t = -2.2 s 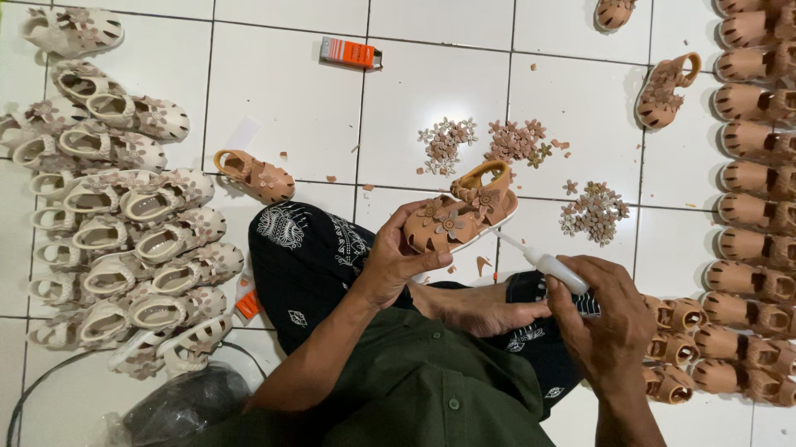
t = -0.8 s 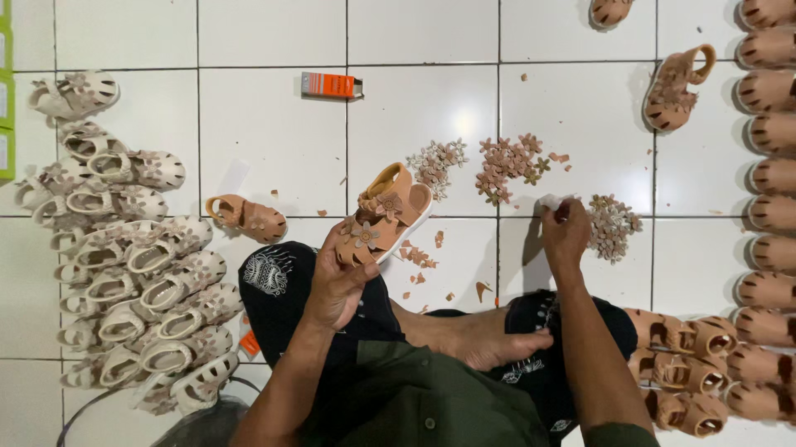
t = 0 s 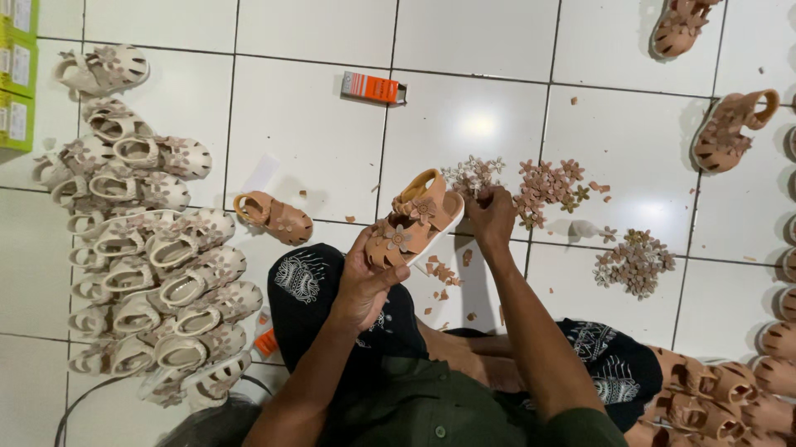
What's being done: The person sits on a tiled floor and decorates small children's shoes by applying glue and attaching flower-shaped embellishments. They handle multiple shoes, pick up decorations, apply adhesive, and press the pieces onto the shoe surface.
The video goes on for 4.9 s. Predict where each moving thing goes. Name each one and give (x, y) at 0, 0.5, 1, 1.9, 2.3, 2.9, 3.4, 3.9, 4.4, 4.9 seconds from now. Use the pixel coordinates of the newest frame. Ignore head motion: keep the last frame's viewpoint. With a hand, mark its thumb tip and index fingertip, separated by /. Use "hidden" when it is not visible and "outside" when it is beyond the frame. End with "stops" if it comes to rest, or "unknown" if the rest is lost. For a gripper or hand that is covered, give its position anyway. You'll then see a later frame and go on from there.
tan sandal with flower decorations: (414, 223) (429, 238) (466, 273) (475, 294) (475, 299) (479, 315) (496, 335) (494, 339) (495, 338) (499, 344)
small flower embellishment: hidden (505, 228) (486, 297) (491, 303) (491, 307) (484, 335) (497, 354) (489, 354) (489, 355) hidden
left hand: (405, 269)/(391, 223) (419, 284)/(408, 235) (454, 322)/(443, 262) (465, 347)/(452, 279) (469, 350)/(452, 283) (460, 361)/(457, 286) (470, 375)/(487, 302) (464, 373)/(486, 299) (462, 367)/(485, 299) (487, 356)/(498, 323)
right hand: (464, 188)/(481, 187) (512, 230)/(508, 220) (498, 307)/(497, 299) (500, 310)/(504, 310) (500, 312)/(506, 321) (563, 340)/(571, 323) (517, 371)/(513, 341) (499, 366)/(495, 347) (504, 369)/(510, 364) (493, 364)/(490, 352)

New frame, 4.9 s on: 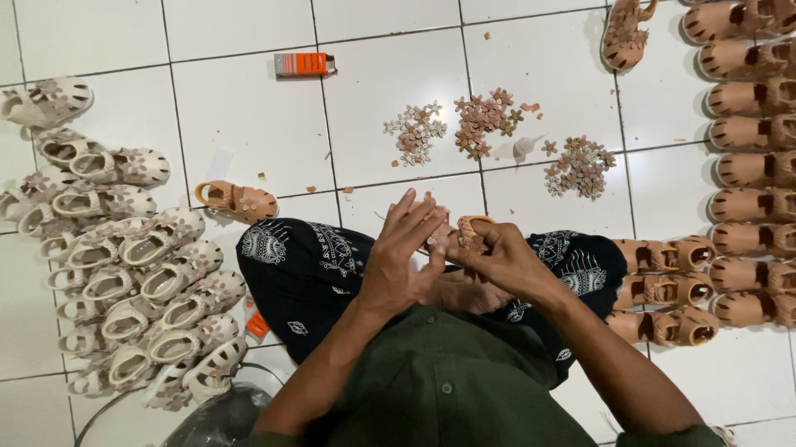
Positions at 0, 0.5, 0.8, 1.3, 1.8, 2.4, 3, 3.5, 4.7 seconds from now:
tan sandal with flower decorations: (453, 236) (455, 242) (453, 241) (439, 241) (421, 245) (421, 227) (421, 230) (410, 232) (514, 205)
left hand: (443, 247)/(445, 213) (442, 259)/(451, 230) (438, 237)/(439, 217) (413, 215)/(420, 219) (398, 222)/(439, 230) (391, 211)/(426, 208) (396, 214)/(423, 210) (386, 217)/(416, 217) (420, 220)/(416, 208)
right hand: (452, 255)/(450, 250) (460, 266)/(457, 255) (452, 260)/(455, 256) (443, 264)/(454, 262) (483, 231)/(483, 208) (467, 248)/(465, 233) (426, 256)/(429, 214) (435, 254)/(444, 219) (532, 241)/(520, 220)

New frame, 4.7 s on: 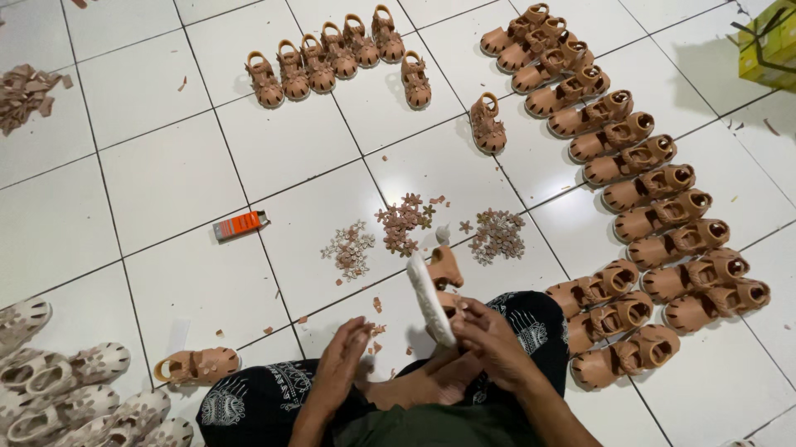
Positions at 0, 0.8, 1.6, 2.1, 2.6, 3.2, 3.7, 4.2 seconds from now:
tan sandal with flower decorations: (437, 294) (519, 238) (465, 155) (459, 132) (462, 129) (462, 137) stops
left hand: (362, 334)/(361, 321) (342, 310)/(300, 281) (339, 327)/(306, 277) (339, 326)/(306, 274) (340, 327)/(306, 277) (345, 322)/(309, 276) (366, 393)/(343, 400) (361, 391)/(345, 405)
right hand: (457, 324)/(451, 303) (527, 262)/(522, 254) (457, 179)/(482, 162) (466, 171)/(484, 146) (455, 153)/(475, 129) (512, 305)/(520, 298) (464, 341)/(478, 337) (436, 420)/(448, 388)

